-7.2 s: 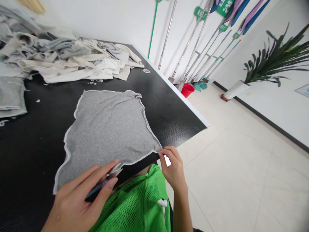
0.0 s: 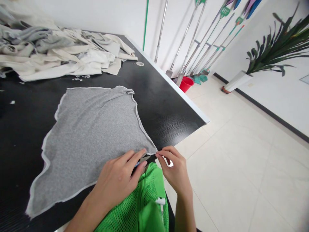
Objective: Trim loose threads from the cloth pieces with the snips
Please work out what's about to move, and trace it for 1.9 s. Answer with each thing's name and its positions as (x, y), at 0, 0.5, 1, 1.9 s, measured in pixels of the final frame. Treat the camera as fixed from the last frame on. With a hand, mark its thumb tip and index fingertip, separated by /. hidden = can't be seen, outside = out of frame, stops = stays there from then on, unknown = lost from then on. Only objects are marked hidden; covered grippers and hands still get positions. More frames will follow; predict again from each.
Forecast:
left hand: (144, 163)/(146, 150) (143, 162)/(145, 149) (143, 163)/(147, 150) (146, 165)/(156, 154)

